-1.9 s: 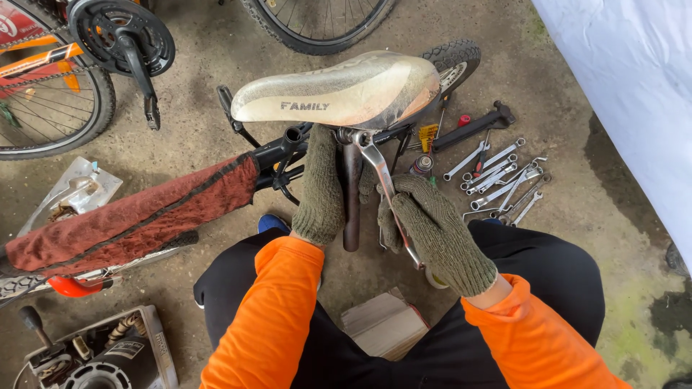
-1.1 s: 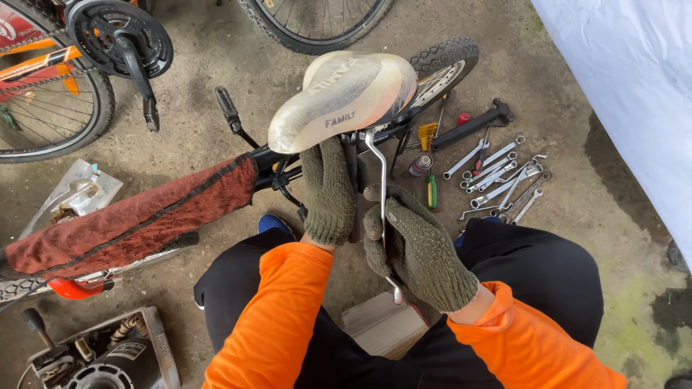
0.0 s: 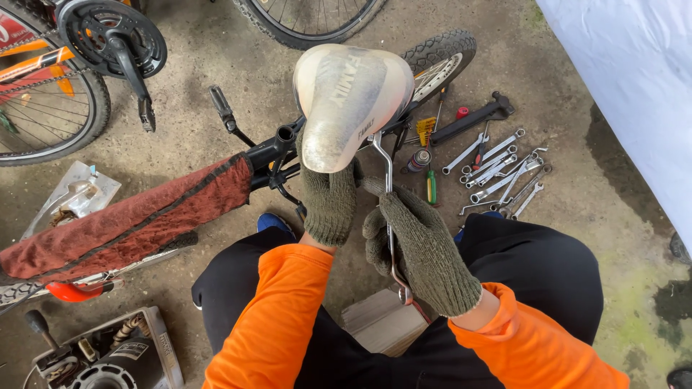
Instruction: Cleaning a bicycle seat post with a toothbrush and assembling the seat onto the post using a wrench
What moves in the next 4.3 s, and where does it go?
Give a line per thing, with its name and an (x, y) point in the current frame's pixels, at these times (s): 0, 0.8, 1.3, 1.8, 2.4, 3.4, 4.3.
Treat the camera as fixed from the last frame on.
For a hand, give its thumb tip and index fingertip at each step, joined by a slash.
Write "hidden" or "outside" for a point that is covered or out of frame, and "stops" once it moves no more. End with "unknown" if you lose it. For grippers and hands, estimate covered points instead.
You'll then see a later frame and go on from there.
beige bicycle seat with attached post: (350, 102) (351, 95) (366, 101) (369, 102) (349, 95) (366, 106) (380, 110)
long silver offset ring wrench: (389, 214) (396, 173) (416, 166) (418, 170) (392, 184) (387, 218) (426, 159)
left hand: (347, 145)/(323, 115) (335, 155)/(317, 127) (313, 203)/(304, 181) (312, 208)/(306, 187) (314, 208)/(311, 187) (329, 218)/(330, 197) (324, 220)/(331, 200)
right hand: (386, 202)/(365, 188) (387, 188)/(389, 166) (417, 182)/(417, 154) (417, 183)/(420, 157) (387, 202)/(390, 175) (388, 197)/(364, 185) (418, 165)/(421, 146)

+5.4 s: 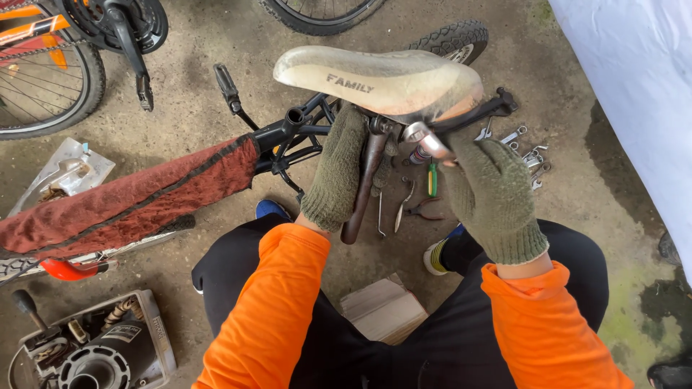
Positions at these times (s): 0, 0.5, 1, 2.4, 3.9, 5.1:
beige bicycle seat with attached post: (384, 89) (356, 81) (363, 82) (350, 114) (297, 128) (308, 307)
long silver offset ring wrench: (446, 157) (408, 191) (415, 187) (477, 168) (403, 155) (347, 270)
left hand: (313, 195)/(327, 179) (319, 198)/(335, 183) (350, 130)/(374, 119) (352, 173)/(346, 168) (326, 231)/(315, 187) (277, 279)/(284, 248)
right hand: (438, 171)/(446, 138) (404, 179)/(385, 167) (410, 176)/(393, 165) (425, 152)/(460, 110) (374, 154)/(374, 113) (347, 292)/(353, 299)

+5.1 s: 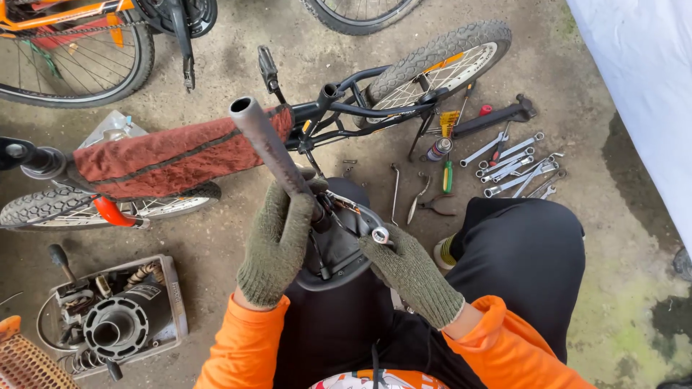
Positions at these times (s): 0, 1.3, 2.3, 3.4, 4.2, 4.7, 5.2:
beige bicycle seat with attached post: (330, 240) (350, 240) (352, 243) (350, 253) (294, 288) (281, 276) (284, 265)
long silver offset ring wrench: (365, 219) (554, 221) (395, 239) (401, 239) (368, 253) (349, 270) (330, 264)
left hand: (310, 200)/(317, 179) (341, 214)/(342, 196) (353, 225)/(347, 197) (356, 234)/(346, 214) (292, 277)/(286, 245) (278, 267)/(268, 236) (283, 257)/(272, 235)
right hand: (363, 239)/(368, 247) (537, 194)/(539, 166) (403, 277)/(402, 236) (426, 282)/(402, 234) (399, 278)/(356, 248) (372, 296)/(350, 275) (351, 298)/(328, 261)

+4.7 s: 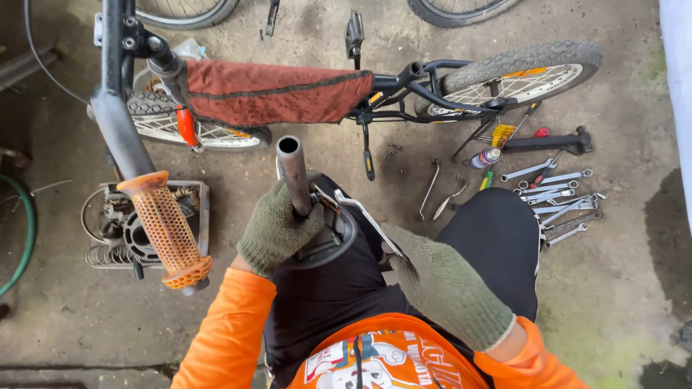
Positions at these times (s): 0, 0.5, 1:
long silver offset ring wrench: (384, 236) (365, 226) (364, 236)
right hand: (399, 265)/(384, 240) (378, 263)/(365, 222) (377, 270)/(362, 232)

